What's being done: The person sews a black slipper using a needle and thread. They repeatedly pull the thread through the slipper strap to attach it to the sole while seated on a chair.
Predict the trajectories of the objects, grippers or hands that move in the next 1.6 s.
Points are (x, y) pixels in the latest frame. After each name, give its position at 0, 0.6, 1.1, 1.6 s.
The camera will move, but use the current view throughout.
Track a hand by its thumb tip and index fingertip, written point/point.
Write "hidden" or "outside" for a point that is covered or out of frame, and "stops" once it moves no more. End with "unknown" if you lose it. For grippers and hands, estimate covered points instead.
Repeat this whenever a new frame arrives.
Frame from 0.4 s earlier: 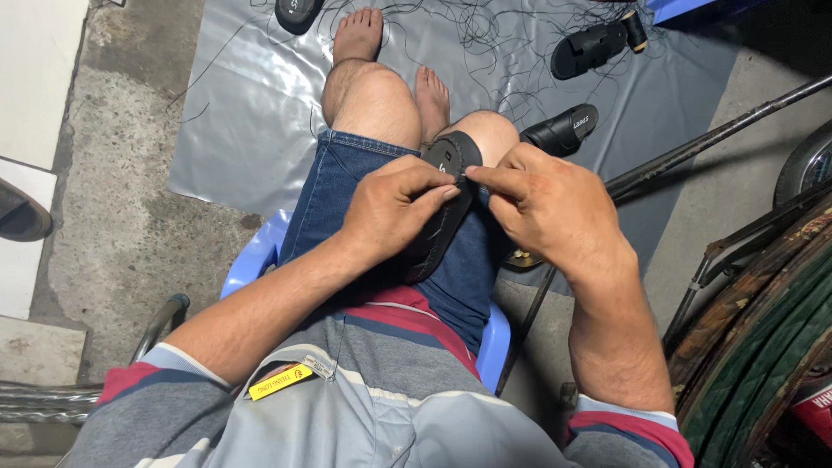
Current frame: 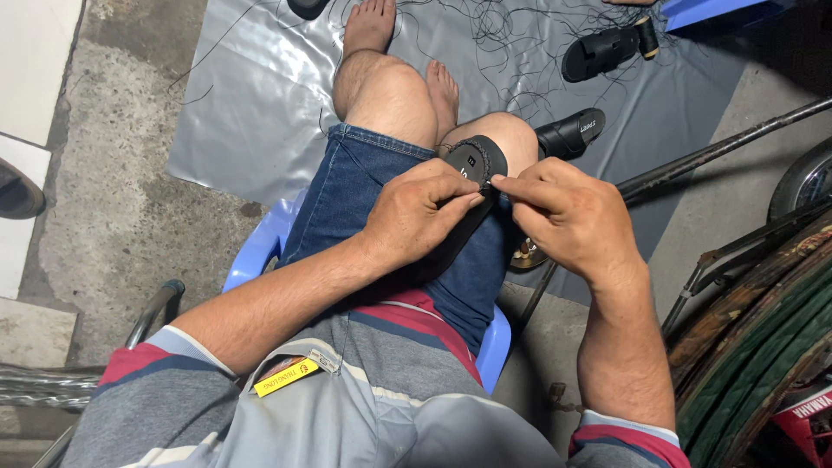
sewing awl with brass-colored handle: hidden (484, 185) (511, 190) (538, 196)
left hand: (474, 193)/(481, 187) (449, 193)/(452, 198) (471, 196)/(497, 172) (444, 197)/(459, 157)
right hand: (516, 201)/(498, 183) (506, 203)/(492, 187) (511, 211)/(495, 189) (504, 188)/(511, 178)

